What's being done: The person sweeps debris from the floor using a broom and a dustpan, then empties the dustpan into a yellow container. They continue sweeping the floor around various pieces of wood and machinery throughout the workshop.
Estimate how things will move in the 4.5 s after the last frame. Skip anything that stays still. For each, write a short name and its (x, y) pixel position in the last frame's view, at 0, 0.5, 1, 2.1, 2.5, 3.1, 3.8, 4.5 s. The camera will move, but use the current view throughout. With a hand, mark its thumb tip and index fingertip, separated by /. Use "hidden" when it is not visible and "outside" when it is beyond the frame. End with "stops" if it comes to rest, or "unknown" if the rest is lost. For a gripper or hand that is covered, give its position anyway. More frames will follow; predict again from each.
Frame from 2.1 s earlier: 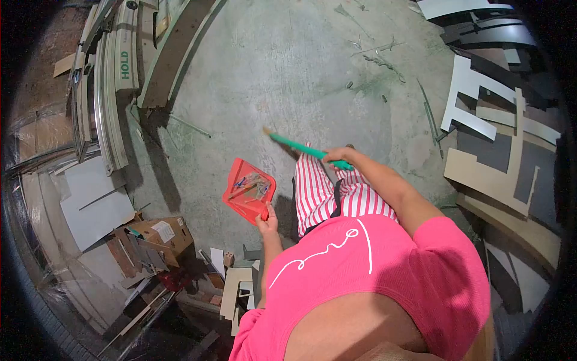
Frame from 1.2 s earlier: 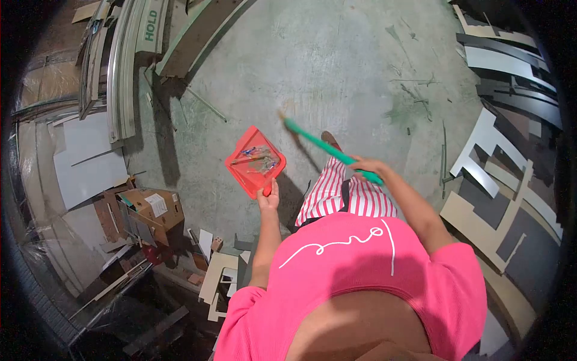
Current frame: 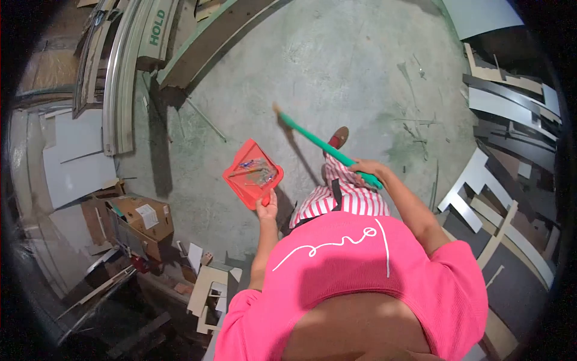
green-handled broom: (325, 146) (339, 114) (384, 90) (366, 61) (258, 54) (286, 37) (259, 20) outside
red plastic dustpan: (253, 174) (244, 144) (249, 101) (220, 69) (196, 84) (196, 97) (199, 56) (215, 20)
left hand: (258, 196)/(264, 190) (251, 167)/(255, 162) (252, 127)/(257, 123) (218, 90)/(225, 88) (199, 101)/(205, 99) (199, 112)/(205, 107) (198, 70)/(204, 69) (210, 32)/(216, 34)
right hand: (350, 169)/(350, 166) (360, 128)/(362, 133) (405, 120)/(406, 120) (368, 78)/(372, 81) (276, 67)/(276, 67) (299, 47)/(302, 51) (270, 30)/(271, 33) (322, 2)/(325, 6)

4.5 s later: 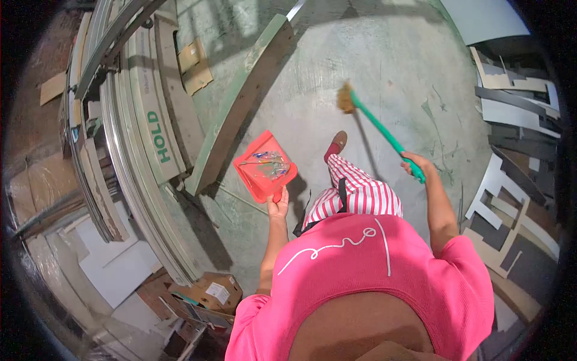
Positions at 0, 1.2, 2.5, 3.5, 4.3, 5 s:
green-handled broom: (381, 129) (364, 90) (383, 61) outside (453, 107) (391, 59)
red plastic dustpan: (265, 166) (250, 109) (277, 53) (297, 12) (327, 6) (331, 20)
left hand: (273, 193)/(276, 187) (252, 139)/(256, 134) (269, 74)/(274, 76) (286, 30)/(292, 33) (307, 19)/(312, 22) (313, 32)/(315, 37)
right hand: (403, 154)/(405, 157) (377, 112)/(379, 118) (394, 79)/(391, 83) (354, 5)/(354, 8) (450, 116)/(445, 120) (395, 73)/(390, 77)

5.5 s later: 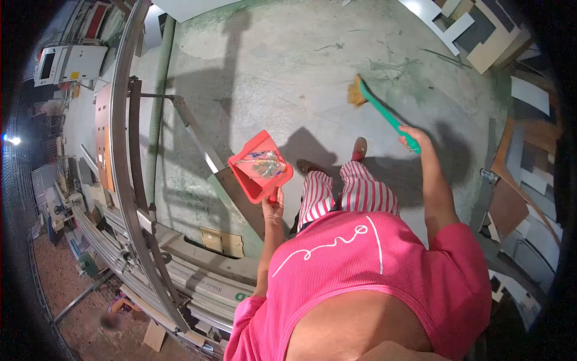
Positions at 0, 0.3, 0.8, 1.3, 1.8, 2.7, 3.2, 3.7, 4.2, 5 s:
green-handled broom: (386, 114) (401, 117) (372, 137) (419, 114) (325, 99) (372, 60) (253, 73) (337, 37) (311, 36) (307, 21)
red plastic dustpan: (261, 166) (274, 165) (294, 165) (290, 168) (271, 141) (252, 112) (228, 121) (228, 115) (226, 86) (214, 80)
left hand: (267, 192)/(271, 187) (283, 189)/(286, 184) (304, 188)/(308, 182) (304, 191)/(305, 185) (283, 162)/(287, 156) (261, 131)/(265, 127) (239, 138)/(242, 134) (236, 131)/(240, 127) (232, 103)/(237, 101) (217, 92)/(223, 91)
right hand: (399, 129)/(399, 126) (421, 139)/(420, 132) (398, 144)/(391, 140) (439, 130)/(436, 124) (350, 107)/(343, 103) (397, 75)/(397, 74) (265, 76)/(264, 78) (353, 43)/(356, 51) (332, 44)/(330, 47) (329, 21)/(334, 25)

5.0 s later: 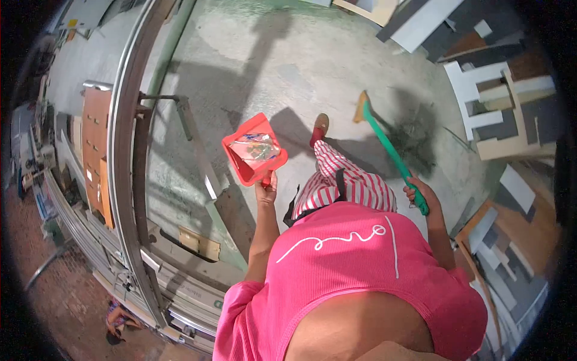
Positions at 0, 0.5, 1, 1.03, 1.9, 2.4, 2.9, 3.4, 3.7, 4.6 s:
green-handled broom: (389, 148) (253, 73) (373, 94) (382, 98) (293, 36) (356, 19) (415, 82) (427, 20) (428, 48) (431, 39)
red plastic dustpan: (255, 151) (236, 152) (244, 139) (245, 135) (249, 73) (256, 27) outside outside outside outside
left hand: (260, 173)/(264, 169) (247, 177)/(251, 172) (253, 162)/(257, 156) (253, 158)/(257, 152) (247, 94)/(254, 92) (251, 49)/(258, 46) outside/(300, 2) outside/(319, 1) outside outside
right hand: (411, 178)/(409, 171) (267, 80)/(264, 81) (395, 111)/(393, 118) (402, 116)/(400, 122) (313, 46)/(308, 45) (370, 31)/(368, 36) (412, 96)/(410, 101) (426, 32)/(422, 35) (428, 60)/(424, 61) (433, 52)/(428, 54)

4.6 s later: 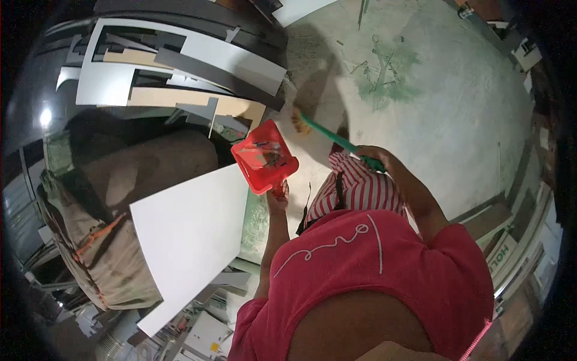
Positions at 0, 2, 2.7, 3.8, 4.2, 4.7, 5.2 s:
green-handled broom: (336, 138) (313, 88) (332, 61) (328, 53) (325, 55) (333, 64) (329, 57)
red plastic dustpan: (264, 158) (213, 85) (213, 70) (213, 73) (215, 73) (218, 80) (216, 80)
left hand: (273, 185)/(275, 179) (205, 110)/(212, 107) (210, 96)/(216, 92) (212, 95)/(219, 93) (217, 98)/(221, 95) (218, 103)/(224, 100) (218, 105)/(222, 101)
right hand: (363, 153)/(360, 150) (319, 109)/(317, 109) (342, 88)/(348, 87) (345, 83)/(352, 80) (342, 82)/(346, 80) (349, 92)/(354, 87) (347, 84)/(352, 81)

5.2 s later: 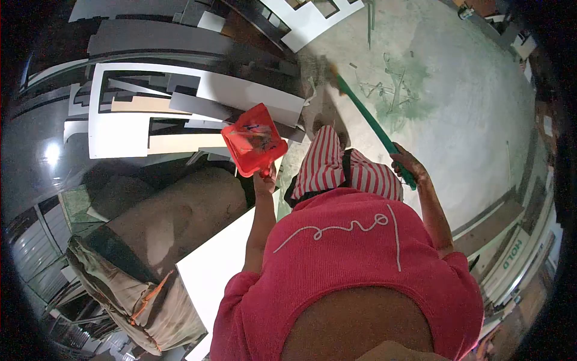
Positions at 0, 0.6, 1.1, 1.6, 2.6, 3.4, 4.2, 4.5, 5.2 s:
green-handled broom: (374, 122) (344, 117) (345, 123) (352, 127) (343, 108) (379, 106) (377, 63) (322, 31) (376, 47)
red plastic dustpan: (254, 140) (257, 146) (257, 137) (253, 141) (260, 140) (281, 104) (264, 58) (267, 36) (265, 31)
left hand: (261, 167)/(264, 162) (258, 173)/(263, 167) (260, 165)/(262, 162) (261, 169)/(262, 163) (265, 169)/(267, 163) (275, 137)/(281, 132) (253, 81)/(261, 82) (254, 56)/(261, 57) (253, 47)/(259, 49)
right hand: (394, 156)/(394, 145) (359, 136)/(356, 132) (359, 140)/(356, 137) (371, 148)/(368, 145) (356, 128)/(354, 122) (395, 135)/(388, 130) (389, 86)/(387, 86) (340, 47)/(338, 50) (381, 66)/(381, 66)

